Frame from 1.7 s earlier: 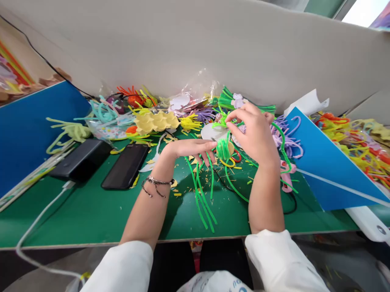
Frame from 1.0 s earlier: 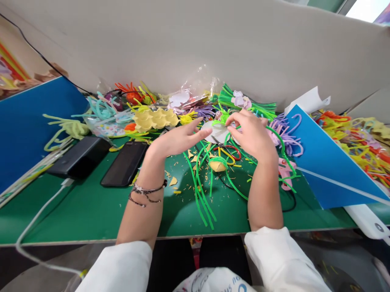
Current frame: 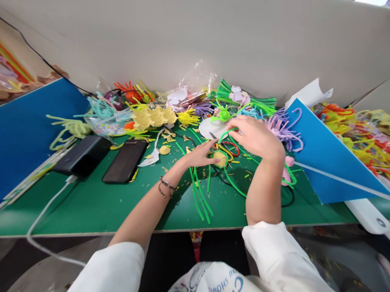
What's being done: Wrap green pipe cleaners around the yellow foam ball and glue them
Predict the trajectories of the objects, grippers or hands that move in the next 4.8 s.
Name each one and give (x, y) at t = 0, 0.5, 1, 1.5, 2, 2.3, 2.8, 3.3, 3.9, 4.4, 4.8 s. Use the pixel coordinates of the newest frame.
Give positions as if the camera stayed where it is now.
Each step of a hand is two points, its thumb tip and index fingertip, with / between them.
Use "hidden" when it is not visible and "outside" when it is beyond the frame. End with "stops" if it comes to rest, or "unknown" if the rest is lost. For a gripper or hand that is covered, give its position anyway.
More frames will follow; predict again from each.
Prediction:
yellow foam ball with green wrapping: (220, 159) (219, 157) (217, 125) (206, 125) (190, 118) (173, 112) hidden hidden hidden hidden (169, 107)
green pipe cleaner: (226, 134) (227, 133) (237, 109) (251, 90) (227, 101) (223, 103) (233, 103) (220, 105) (217, 108) (217, 109) (220, 107)
left hand: (220, 162)/(219, 139) (220, 163)/(220, 140) (221, 134)/(216, 99) (216, 137)/(218, 99) (210, 134)/(211, 91) (209, 135)/(208, 91) (209, 136)/(204, 91) (208, 134)/(207, 94) (208, 131)/(209, 110) (212, 133)/(212, 111) (212, 130)/(213, 110)
right hand: (232, 132)/(225, 133) (234, 132)/(226, 133) (242, 108)/(235, 111) (262, 89)/(253, 94) (234, 99)/(225, 103) (231, 103)/(223, 108) (237, 104)/(232, 109) (229, 110)/(218, 110) (226, 111)/(217, 114) (225, 110)/(219, 116) (227, 107)/(221, 110)

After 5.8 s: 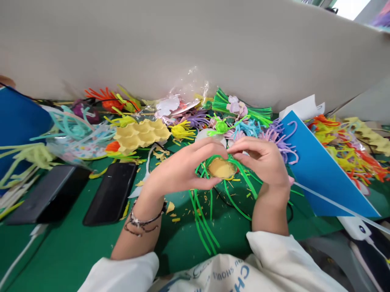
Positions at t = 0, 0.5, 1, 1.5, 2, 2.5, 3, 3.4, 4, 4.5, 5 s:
yellow foam ball with green wrapping: (221, 168) (224, 166) (230, 165) (223, 164) (222, 164) (225, 177) (219, 174) (213, 168) (213, 165) stops
green pipe cleaner: (235, 162) (246, 168) (254, 174) (247, 168) (248, 169) (245, 170) (239, 169) (231, 161) (233, 162) (229, 161) (229, 161)
left hand: (219, 174)/(226, 163) (225, 172)/(228, 158) (230, 175)/(234, 159) (224, 171)/(227, 155) (224, 171)/(224, 157) (222, 187)/(219, 168) (219, 185)/(213, 164) (215, 180)/(207, 160) (215, 177)/(209, 158) stops
right hand: (229, 156)/(224, 156) (246, 146)/(246, 148) (293, 137)/(287, 139) (250, 152)/(238, 145) (244, 169)/(238, 157) (247, 172)/(243, 174) (248, 172)/(234, 178) (239, 166)/(228, 170) (243, 162)/(227, 163) (238, 161)/(222, 160) (238, 162)/(222, 160)

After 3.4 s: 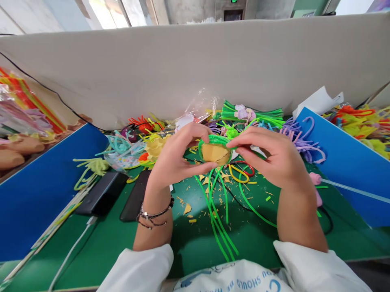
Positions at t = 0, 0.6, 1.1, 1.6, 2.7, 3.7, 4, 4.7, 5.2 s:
yellow foam ball with green wrapping: (215, 152) (215, 151) (214, 152) (215, 152) (207, 141) (208, 137) (206, 134) (201, 128) (207, 130)
green pipe cleaner: (228, 143) (230, 144) (228, 145) (229, 145) (226, 141) (229, 140) (227, 138) (221, 137) (226, 135)
left hand: (218, 163)/(208, 146) (219, 162)/(211, 145) (219, 162)/(211, 146) (219, 162)/(212, 145) (213, 149)/(194, 133) (215, 141)/(193, 131) (214, 141)/(193, 130) (207, 132)/(185, 129) (210, 134)/(189, 131)
right hand: (236, 147)/(226, 150) (239, 143)/(224, 145) (237, 144)/(222, 145) (237, 145)/(222, 145) (233, 144)/(224, 145) (233, 142)/(226, 142) (231, 140)/(223, 139) (228, 141)/(219, 144) (229, 138)/(226, 143)

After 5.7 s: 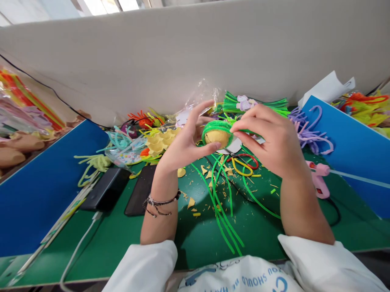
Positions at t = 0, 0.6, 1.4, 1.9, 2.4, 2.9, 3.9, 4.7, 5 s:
yellow foam ball with green wrapping: (217, 136) (218, 135) (218, 132) (218, 133) (217, 134) (216, 132) (212, 129) (209, 125) (208, 123)
green pipe cleaner: (231, 131) (235, 129) (234, 128) (233, 129) (231, 129) (231, 127) (226, 126) (229, 122) (225, 122)
left hand: (220, 147)/(217, 102) (224, 146)/(217, 109) (227, 146)/(224, 112) (227, 147)/(226, 111) (225, 149)/(222, 111) (223, 145)/(218, 106) (219, 140)/(216, 118) (216, 131)/(210, 112) (218, 130)/(210, 111)
right hand: (235, 130)/(231, 134) (242, 128)/(232, 130) (231, 129)/(224, 125) (228, 131)/(220, 125) (228, 130)/(218, 127) (237, 125)/(229, 131) (231, 126)/(222, 127) (238, 124)/(228, 130) (230, 128)/(223, 134)

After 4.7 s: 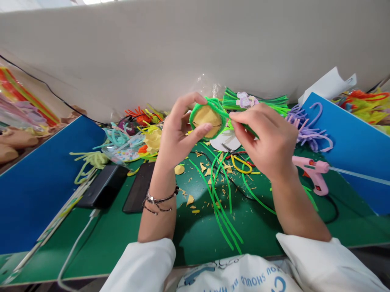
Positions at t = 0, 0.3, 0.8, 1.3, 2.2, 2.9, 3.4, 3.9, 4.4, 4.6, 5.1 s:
yellow foam ball with green wrapping: (208, 120) (207, 118) (204, 113) (203, 112) (208, 116) (211, 131) (208, 129) (210, 125) (205, 122) (206, 122) (210, 119)
green pipe cleaner: (229, 117) (224, 117) (231, 116) (216, 115) (220, 117) (230, 121) (227, 121) (232, 117) (224, 118) (224, 118) (229, 113)
left hand: (215, 127)/(210, 106) (217, 125)/(210, 106) (201, 108)/(197, 97) (199, 107)/(193, 99) (203, 114)/(196, 107) (213, 135)/(215, 116) (214, 135)/(214, 115) (216, 135)/(208, 109) (213, 135)/(201, 107) (214, 135)/(203, 108) (223, 126)/(209, 96)
right hand: (238, 119)/(228, 125) (230, 123)/(223, 130) (230, 120)/(220, 115) (224, 124)/(214, 115) (224, 121)/(215, 123) (235, 119)/(225, 121) (234, 122)/(220, 125) (236, 120)/(225, 116) (231, 122)/(222, 123) (231, 121)/(222, 124) (234, 118)/(228, 117)

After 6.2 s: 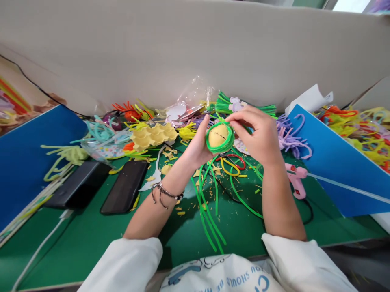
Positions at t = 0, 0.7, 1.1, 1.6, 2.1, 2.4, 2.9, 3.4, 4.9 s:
yellow foam ball with green wrapping: (219, 136) (210, 135) (217, 132) (224, 133) (224, 137) (225, 141) (230, 142) (228, 139) (223, 145)
green pipe cleaner: (228, 124) (227, 125) (236, 125) (243, 125) (239, 126) (242, 131) (244, 127) (242, 128) (239, 140)
left hand: (212, 114)/(232, 136) (192, 120)/(215, 126) (197, 113)/(225, 114) (225, 141)/(222, 106) (228, 160)/(213, 108) (231, 165)/(214, 101) (230, 161)/(230, 114) (224, 152)/(226, 115) (215, 147)/(222, 128)
right hand: (231, 121)/(225, 124) (213, 144)/(215, 123) (223, 139)/(219, 123) (233, 141)/(225, 117) (225, 160)/(219, 123) (223, 165)/(219, 127) (248, 156)/(223, 117) (234, 148)/(220, 119) (223, 156)/(213, 133)

